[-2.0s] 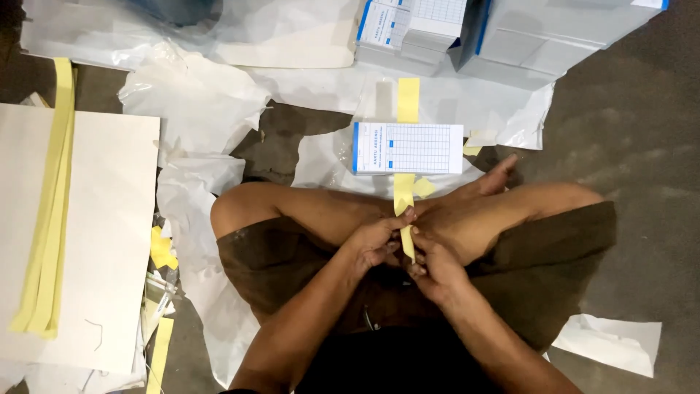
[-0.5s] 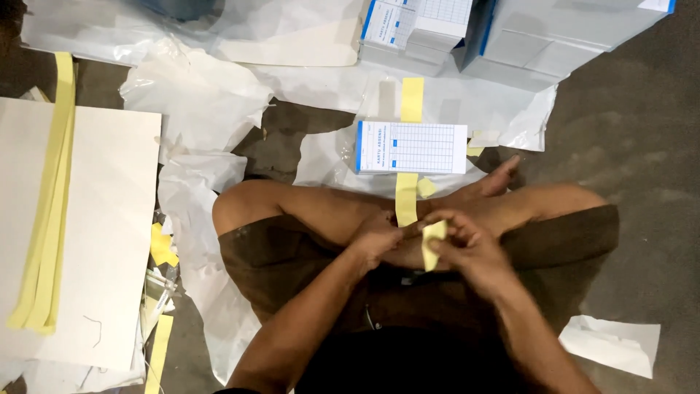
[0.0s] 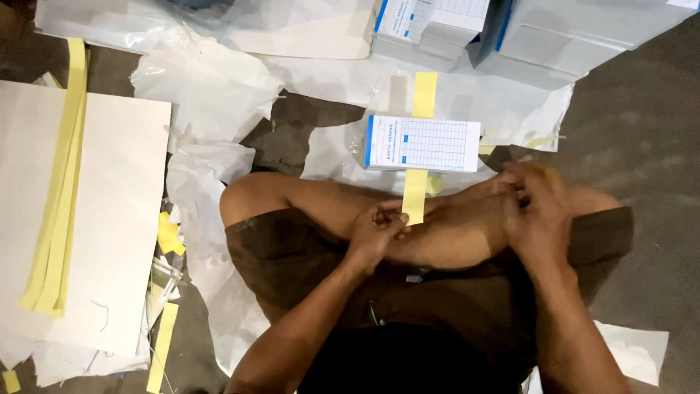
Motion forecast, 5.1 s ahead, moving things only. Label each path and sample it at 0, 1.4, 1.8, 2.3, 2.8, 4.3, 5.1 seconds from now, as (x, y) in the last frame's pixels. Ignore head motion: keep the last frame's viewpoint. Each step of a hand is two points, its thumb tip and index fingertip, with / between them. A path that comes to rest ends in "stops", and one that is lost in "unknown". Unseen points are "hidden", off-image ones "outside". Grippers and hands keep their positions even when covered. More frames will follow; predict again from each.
long yellow adhesive paper strip: (416, 188) (432, 107) (430, 138) (430, 144) (418, 184) stops
left hand: (407, 220)/(402, 207) (429, 105)/(420, 96) (418, 148)/(419, 146) (419, 150)/(422, 141) (407, 211)/(403, 200) (399, 213)/(401, 208) (397, 210)/(404, 213)
right hand: (500, 189)/(506, 168) (433, 164)/(437, 158) (432, 158)/(440, 152) (435, 153)/(441, 145) (422, 208)/(420, 196) (408, 212)/(409, 204) (418, 219)/(403, 206)

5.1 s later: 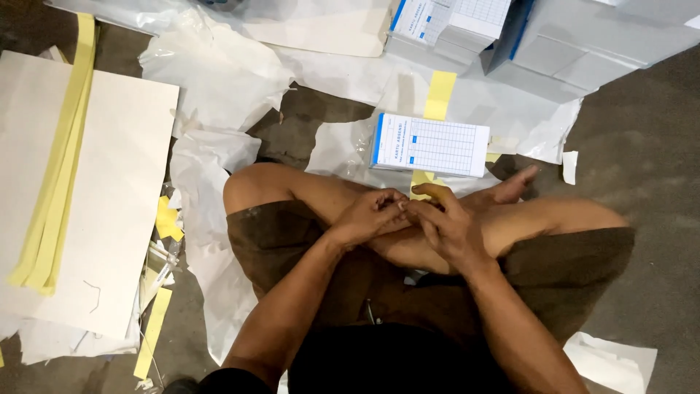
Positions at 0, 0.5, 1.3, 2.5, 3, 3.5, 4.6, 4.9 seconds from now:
small yellow backing paper scrap: hidden (420, 196) (422, 204) (516, 191) (488, 155) (497, 150) (509, 143) (509, 143)
left hand: (402, 206)/(409, 209) (403, 196)/(404, 194) (410, 210)/(413, 188) (400, 220)/(417, 199) (402, 222)/(419, 209) (399, 225)/(421, 207) (371, 166)/(369, 148) (372, 166)/(370, 149)
right hand: (423, 215)/(410, 201) (424, 226)/(421, 213) (424, 208)/(432, 203) (521, 198)/(540, 175) (486, 169)/(496, 151) (489, 164)/(495, 152) (474, 181)/(487, 157) (469, 181)/(479, 163)

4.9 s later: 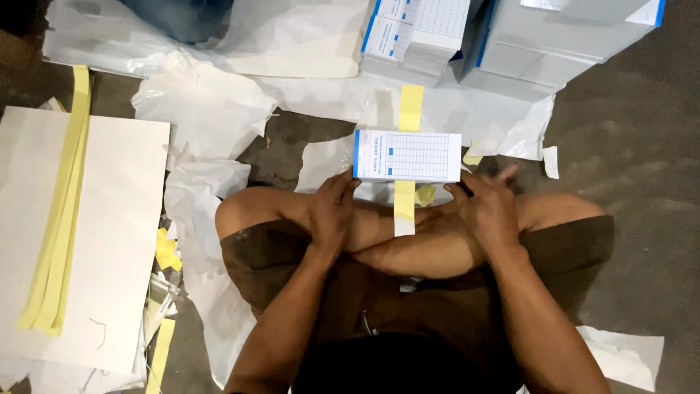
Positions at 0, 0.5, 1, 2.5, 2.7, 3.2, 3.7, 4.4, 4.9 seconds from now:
long yellow adhesive paper strip: (405, 196) (405, 196) (405, 196) (405, 196) (404, 118) (400, 156) (398, 208) (405, 192) (408, 180)
left hand: (356, 184)/(352, 168) (357, 183)/(353, 173) (359, 185)/(353, 174) (396, 190)/(400, 165) (394, 190)/(399, 172) (393, 194)/(398, 182) (397, 189)/(396, 160) (400, 189)/(391, 185) (387, 194)/(388, 184)
right hand: (449, 189)/(456, 171) (451, 188)/(455, 174) (446, 190)/(454, 180) (414, 104)/(418, 75) (407, 107)/(410, 93) (409, 149)/(409, 144) (416, 172)/(405, 164) (426, 227)/(407, 208) (422, 202)/(413, 193)

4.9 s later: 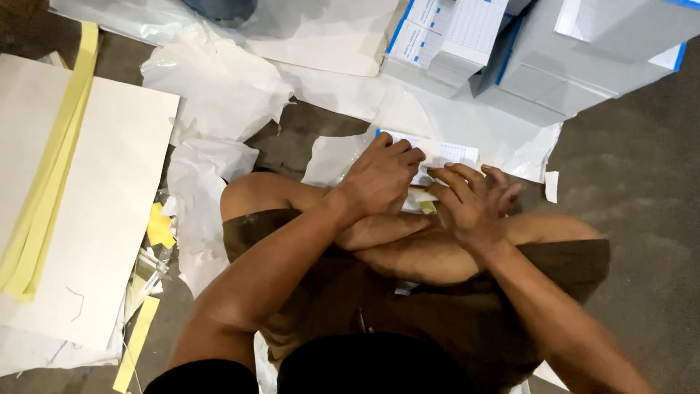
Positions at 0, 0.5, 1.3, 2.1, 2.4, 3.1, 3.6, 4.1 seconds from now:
long yellow adhesive paper strip: (422, 175) (427, 164) (431, 162) (425, 172) (426, 171) (427, 171) (429, 160) (427, 159)
left hand: (403, 186)/(405, 176) (415, 187)/(417, 171) (402, 202)/(419, 169) (408, 195)/(412, 181) (411, 192)/(414, 178) (418, 185)/(422, 165) (425, 172)/(425, 140) (420, 173)/(420, 148)
right hand: (436, 197)/(429, 188) (433, 186)/(436, 180) (441, 192)/(443, 189) (438, 194)/(442, 188) (435, 192)/(440, 186) (434, 192)/(441, 181) (431, 179)/(447, 155) (429, 182)/(434, 163)

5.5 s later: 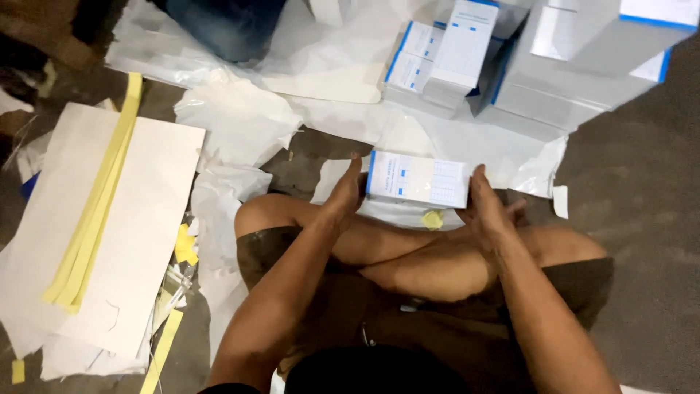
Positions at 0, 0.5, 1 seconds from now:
stack of blue-edged printed cards: (419, 178) (357, 208) (357, 208)
long yellow adhesive paper strip: (419, 180) (357, 209) (357, 209)
left hand: (355, 155)/(378, 171) (149, 182)/(157, 175) (100, 182)/(93, 176)

